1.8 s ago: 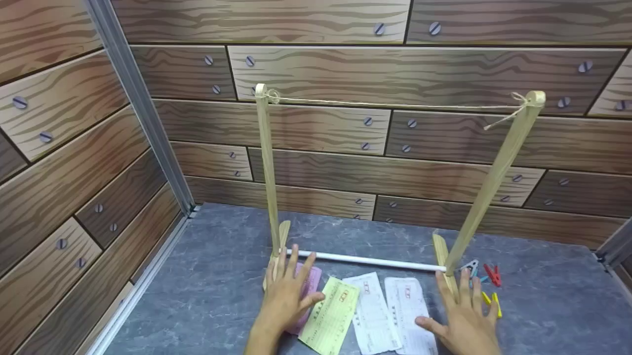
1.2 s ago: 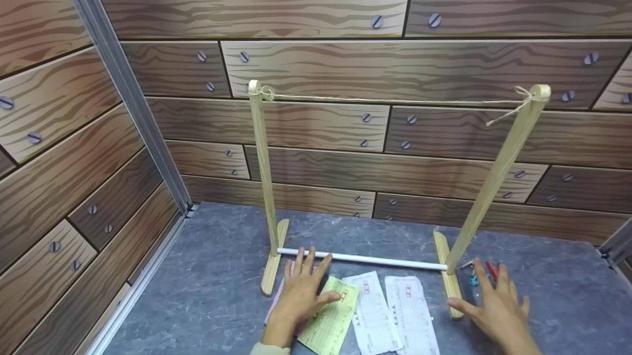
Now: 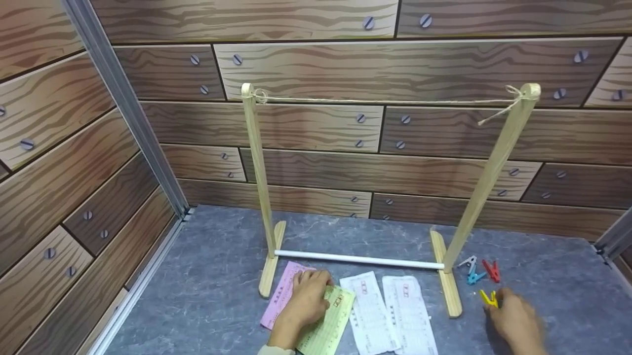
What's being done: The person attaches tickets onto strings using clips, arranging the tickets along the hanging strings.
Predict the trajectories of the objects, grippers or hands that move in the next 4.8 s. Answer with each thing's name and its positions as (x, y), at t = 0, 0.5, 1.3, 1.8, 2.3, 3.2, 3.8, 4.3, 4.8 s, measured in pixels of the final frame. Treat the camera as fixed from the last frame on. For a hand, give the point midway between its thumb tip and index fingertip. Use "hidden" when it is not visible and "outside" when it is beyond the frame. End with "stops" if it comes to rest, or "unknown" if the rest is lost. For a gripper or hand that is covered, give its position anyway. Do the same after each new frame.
green paper ticket: (331, 321) (327, 324) (329, 317) (327, 314) (316, 312) (305, 282) (296, 252) (286, 218) (284, 180)
yellow clip: (490, 299) (488, 298) (495, 283) (498, 290) (499, 278) (495, 257) (482, 247) (480, 236) (481, 221)
left hand: (337, 294) (335, 298) (336, 292) (337, 283) (329, 275) (311, 246) (295, 217) (288, 186) (287, 144)
right hand: (495, 306) (491, 308) (495, 278) (494, 278) (497, 270) (493, 248) (481, 245) (484, 229) (485, 216)

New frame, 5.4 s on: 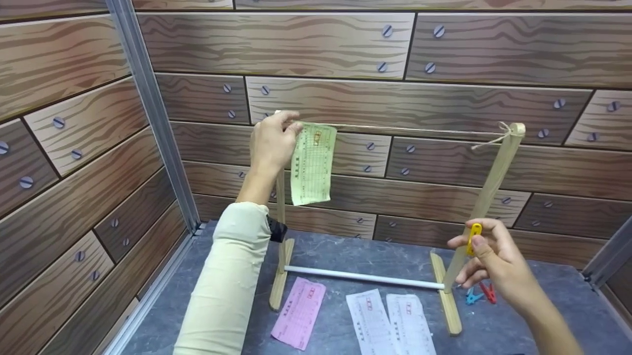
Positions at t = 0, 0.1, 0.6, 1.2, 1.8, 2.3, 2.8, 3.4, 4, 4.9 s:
green paper ticket: (313, 164) (312, 165) (302, 163) (307, 158) (305, 157) (308, 155) (311, 163) (306, 160) (302, 165) (300, 162)
yellow clip: (474, 239) (475, 239) (476, 241) (469, 229) (384, 143) (320, 114) (302, 118) (299, 123) stops
left hand: (312, 126) (310, 129) (301, 127) (300, 129) (299, 130) (300, 131) (300, 129) (299, 132) (301, 128) (293, 168)
right hand: (475, 233) (475, 235) (477, 237) (464, 229) (390, 145) (332, 113) (310, 119) (322, 118) (411, 133) (488, 181)

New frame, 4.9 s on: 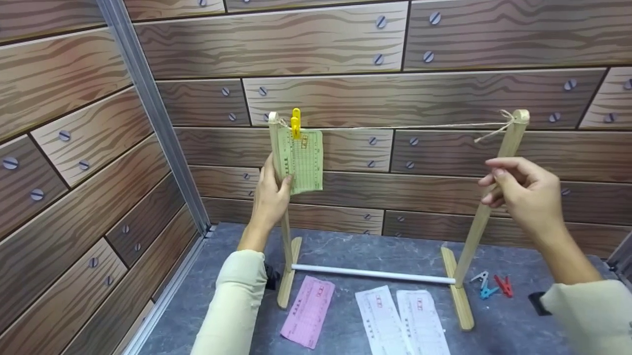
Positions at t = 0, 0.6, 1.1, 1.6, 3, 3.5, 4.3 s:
red clip: (504, 286) (504, 286) (504, 286) (502, 283) (514, 289) (498, 283) (483, 273)
left hand: (293, 168) (294, 197) (284, 235) (303, 268) (316, 289) (316, 293) (314, 286)
right hand: (493, 172) (505, 199) (498, 250) (505, 285) (517, 294) (500, 285) (481, 269)

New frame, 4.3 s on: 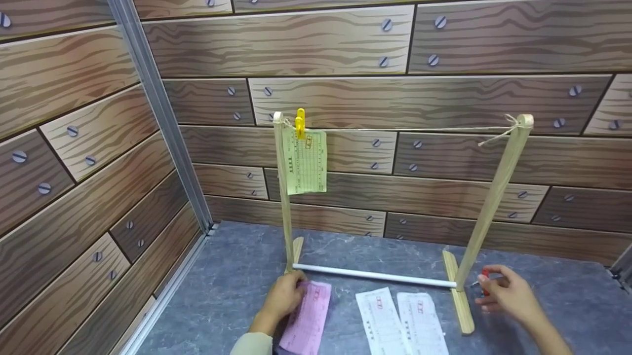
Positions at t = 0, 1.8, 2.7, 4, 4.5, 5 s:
pink paper ticket: (308, 318) (335, 232) (362, 173) (357, 162) (357, 166) hidden
red clip: (484, 277) (445, 228) (447, 209) (405, 138) (364, 127) (357, 131)
left hand: (314, 286) (331, 208) (353, 145) stops
right hand: (482, 273) (443, 234) (447, 215) (405, 137) (366, 123) (358, 129)

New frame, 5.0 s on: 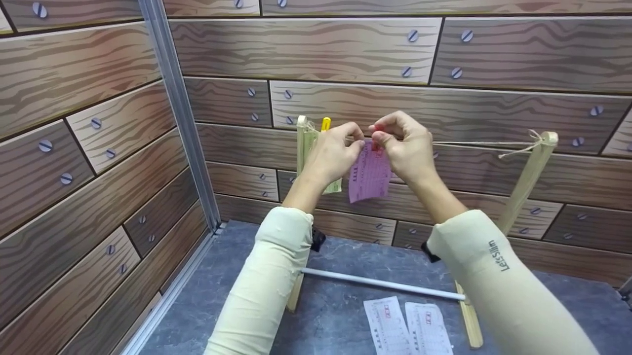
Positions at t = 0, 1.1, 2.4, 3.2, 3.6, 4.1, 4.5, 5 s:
white paper ticket: (387, 326) (387, 326) (387, 326) (395, 338) (391, 326) (391, 321) (389, 321) (397, 281)
blue clip: (502, 312) (502, 312) (502, 312) (503, 311) (504, 313) (506, 315) (509, 317) (516, 315)
right hand: (382, 137) (491, 149) (510, 313) (506, 317) (506, 320) (510, 319) (510, 320) (516, 319)

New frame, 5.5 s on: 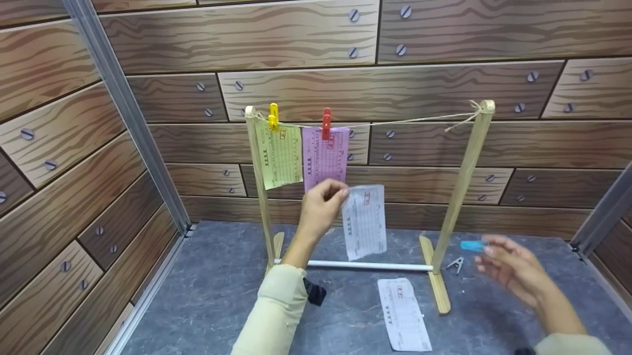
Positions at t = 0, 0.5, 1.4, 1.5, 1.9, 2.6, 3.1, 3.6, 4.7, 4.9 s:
white paper ticket: (364, 223) (382, 180) (382, 170) (382, 169) (385, 166) (384, 173) (374, 174) (379, 172) (378, 162) (378, 162)
blue clip: (473, 246) (448, 226) (456, 198) (456, 185) (431, 139) (380, 133) (381, 132) (379, 124) stops
left hand: (356, 195) (372, 148) unknown
right hand: (487, 248) (460, 221) (468, 193) (468, 181) (437, 138) (388, 130) (382, 131) (471, 105) (465, 258) (464, 268)

